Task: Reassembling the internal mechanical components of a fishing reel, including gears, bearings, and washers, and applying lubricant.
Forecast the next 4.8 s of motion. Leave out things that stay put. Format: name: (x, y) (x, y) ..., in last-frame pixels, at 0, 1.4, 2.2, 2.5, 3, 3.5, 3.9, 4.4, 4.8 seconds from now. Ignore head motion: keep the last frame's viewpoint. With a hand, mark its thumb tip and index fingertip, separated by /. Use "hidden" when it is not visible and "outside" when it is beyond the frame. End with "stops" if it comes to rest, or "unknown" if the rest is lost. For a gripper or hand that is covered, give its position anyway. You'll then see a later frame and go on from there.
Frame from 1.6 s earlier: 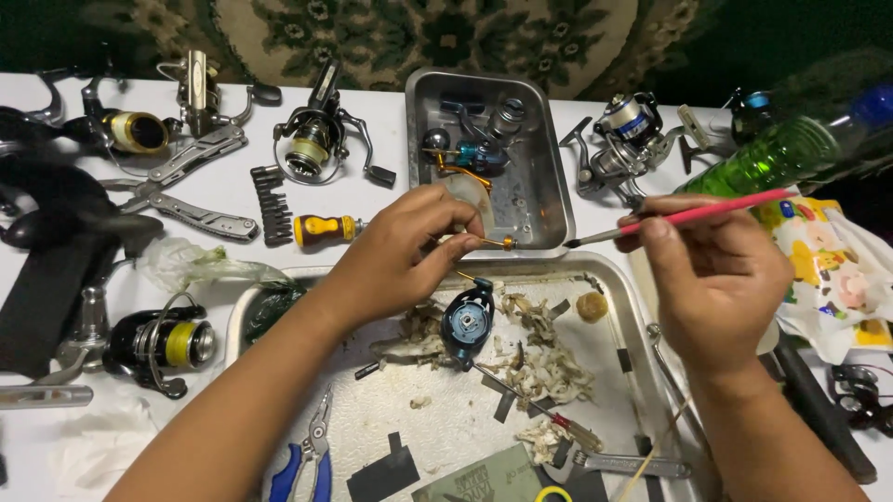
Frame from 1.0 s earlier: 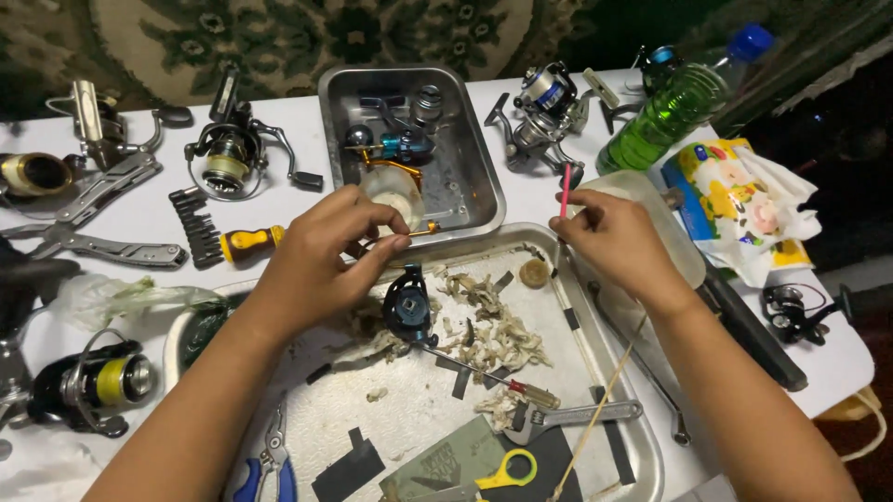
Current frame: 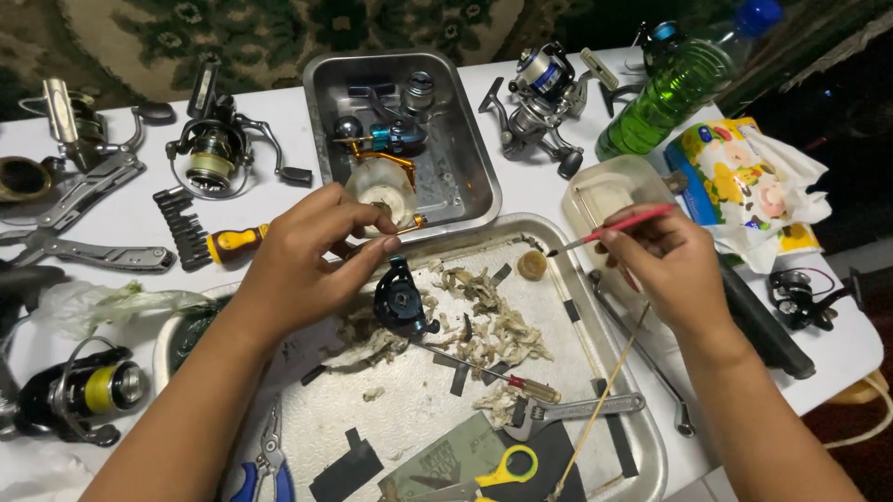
red paintbrush: (614, 227) (581, 287) (561, 295) (572, 317) stops
dark blue reel rotor with gold bail wire: (399, 300) (406, 295) (402, 300) (390, 303) (380, 300) (373, 303) (374, 302) (377, 301) (396, 301)
small metal line roller bearing: hidden hidden hidden hidden hidden hidden hidden (387, 172) (555, 179)
left hand: (392, 238)/(392, 228) (381, 232)/(380, 225) (385, 237)/(385, 225) (387, 239)/(383, 229) (355, 230)/(393, 198) (331, 193)/(332, 125) (333, 190)/(307, 111) (359, 202)/(343, 124) (374, 225)/(383, 169)
right hand: (605, 241)/(608, 226) (582, 290)/(580, 284) (564, 308)/(568, 288) (545, 263)/(551, 248) (429, 213)/(426, 198) (352, 195)/(338, 179) (379, 182)/(332, 114) (389, 186)/(383, 158) (550, 198)/(548, 162)

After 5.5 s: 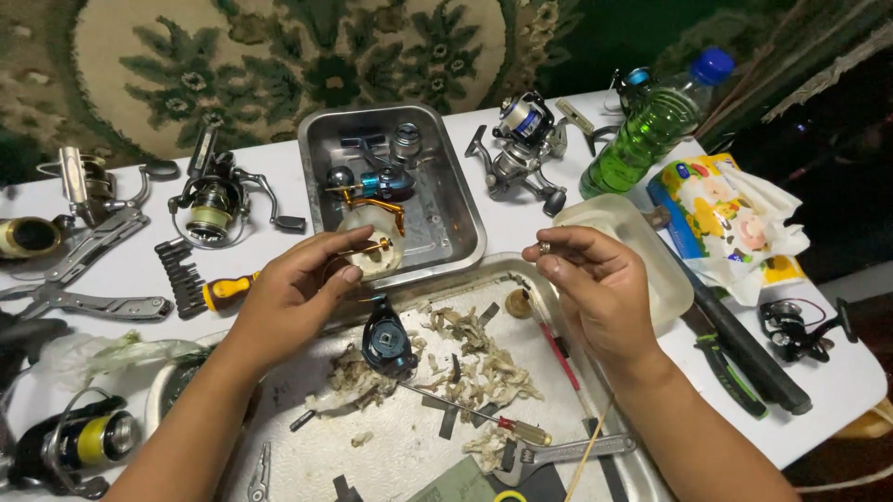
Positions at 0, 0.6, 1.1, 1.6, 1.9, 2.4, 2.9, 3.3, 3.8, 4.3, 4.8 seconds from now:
dark blue reel rotor with gold bail wire: (386, 339) (389, 338) (387, 338) (388, 338) (388, 338) (385, 340) (367, 344) stops
small metal line roller bearing: (544, 247) (550, 251) (547, 255) (560, 238) (577, 242) (550, 260) (449, 351) (439, 372) (433, 381) stops
left hand: (355, 271)/(367, 234) (351, 272)/(363, 234) (352, 272)/(363, 232) (349, 272)/(363, 233) (351, 272)/(363, 233) (355, 274)/(369, 235) (367, 290)/(369, 233) (363, 280)/(347, 236) stops
right hand: (544, 262)/(545, 233) (547, 267)/(552, 234) (542, 272)/(548, 239) (567, 251)/(551, 232) (569, 250)/(577, 239) (548, 263)/(562, 249) (450, 352)/(458, 343) (445, 381)/(447, 368) (435, 384)/(438, 370) stops

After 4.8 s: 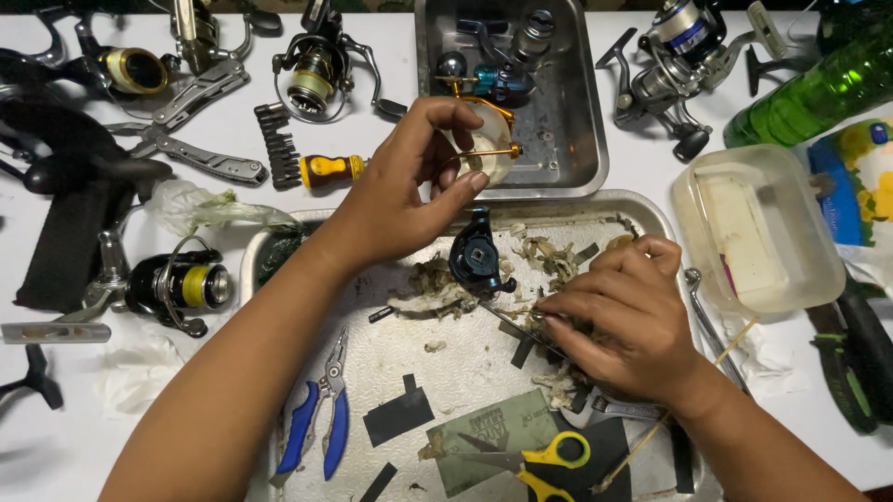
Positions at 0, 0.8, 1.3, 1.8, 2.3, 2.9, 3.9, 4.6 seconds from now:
dark blue reel rotor with gold bail wire: (476, 257) (472, 257) (467, 260) (465, 260) (466, 263) (475, 265) (543, 356) (547, 328)
small metal line roller bearing: (537, 315) (522, 169) (518, 180) (515, 182) (513, 189) (513, 194) hidden hidden
left hand: (482, 183)/(478, 128) (482, 185)/(483, 181) (485, 185)/(485, 185) (487, 186)/(487, 186) (490, 196)/(487, 193) (491, 205)/(483, 209) (579, 294)/(585, 202) (570, 281)/(584, 219)
right hand: (539, 316)/(545, 305) (531, 175)/(522, 164) (521, 180)/(510, 172) (525, 185)/(519, 173) (523, 197)/(522, 182) (495, 319)/(494, 290) (619, 323)/(596, 309) (618, 317)/(609, 298)

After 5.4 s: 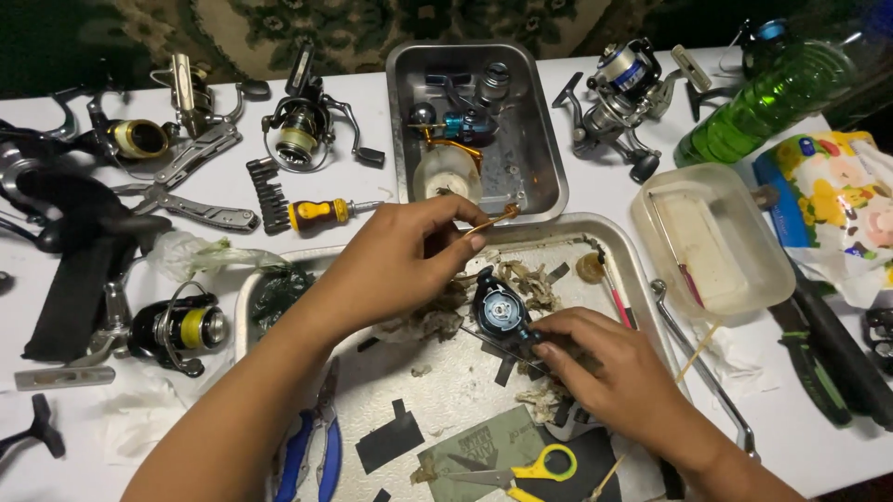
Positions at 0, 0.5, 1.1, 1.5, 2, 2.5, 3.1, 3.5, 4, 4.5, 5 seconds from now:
dark blue reel rotor with gold bail wire: (500, 311) (500, 318) (494, 319) (488, 321) (481, 318) (479, 315) (495, 312) (514, 305) (502, 335) (490, 342) (469, 339)
small metal line roller bearing: hidden hidden (527, 232) (541, 205) hidden hidden hidden hidden hidden hidden hidden
left hand: (480, 244)/(487, 232) (470, 252)/(489, 237) (475, 245)/(492, 235) (463, 245)/(480, 239) (431, 241)/(444, 235) (425, 249)/(438, 240) (461, 275)/(465, 264) (433, 247)/(450, 239) (490, 376)/(517, 291) (493, 376)/(517, 306) (484, 378)/(504, 309)
right hand: (540, 352)/(534, 331) (539, 234)/(530, 198) (532, 248)/(527, 205) (545, 217)/(539, 164) (519, 170)/(498, 139) (521, 184)/(502, 148) (552, 316)/(544, 291) (574, 308)/(569, 281) (558, 342)/(550, 325) (530, 349)/(524, 330) (492, 348)/(493, 338)

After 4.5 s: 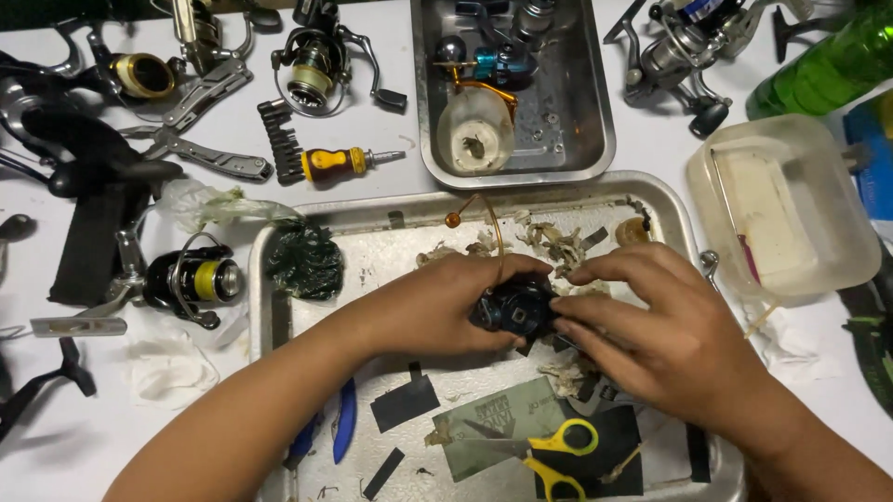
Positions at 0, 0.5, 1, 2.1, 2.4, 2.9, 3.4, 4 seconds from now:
dark blue reel rotor with gold bail wire: (518, 311) (494, 307) (504, 295) (487, 281) (489, 281) (502, 315) (500, 303) (496, 303)
left hand: (518, 347)/(549, 273) (508, 348)/(534, 275) (504, 339)/(538, 255) (489, 314)/(515, 250) (495, 314)/(526, 260) (509, 336)/(538, 302) (505, 288)/(532, 276) (502, 271)/(528, 298)
right hand: (563, 323)/(557, 302) (519, 318)/(521, 308) (594, 229)/(596, 203) (540, 143)/(526, 135) (563, 222)/(543, 212) (575, 306)/(557, 263) (660, 312)/(654, 292) (555, 302)/(550, 284)

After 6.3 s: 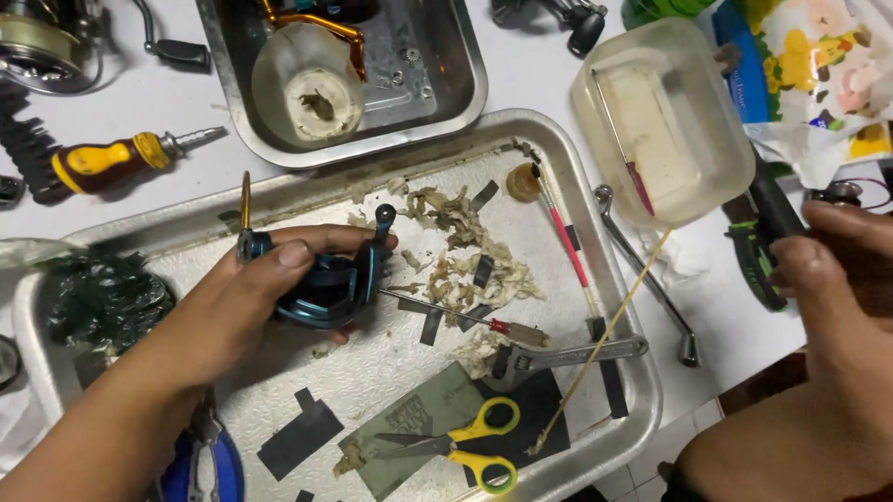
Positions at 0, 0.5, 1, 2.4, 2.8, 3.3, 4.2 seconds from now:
dark blue reel rotor with gold bail wire: (324, 286) (149, 286) (253, 269) (404, 272) (414, 283) (414, 289) (415, 295)
long screwdriver with translucent pink handle: (625, 151) (625, 151) (625, 151) (612, 180) (618, 231) (607, 232) (616, 231)
left hand: (303, 252)/(371, 248) outside/(262, 220) (215, 212)/(318, 204) (395, 234)/(446, 213) (409, 242)/(452, 220) (413, 250)/(457, 224) (411, 255)/(458, 229)

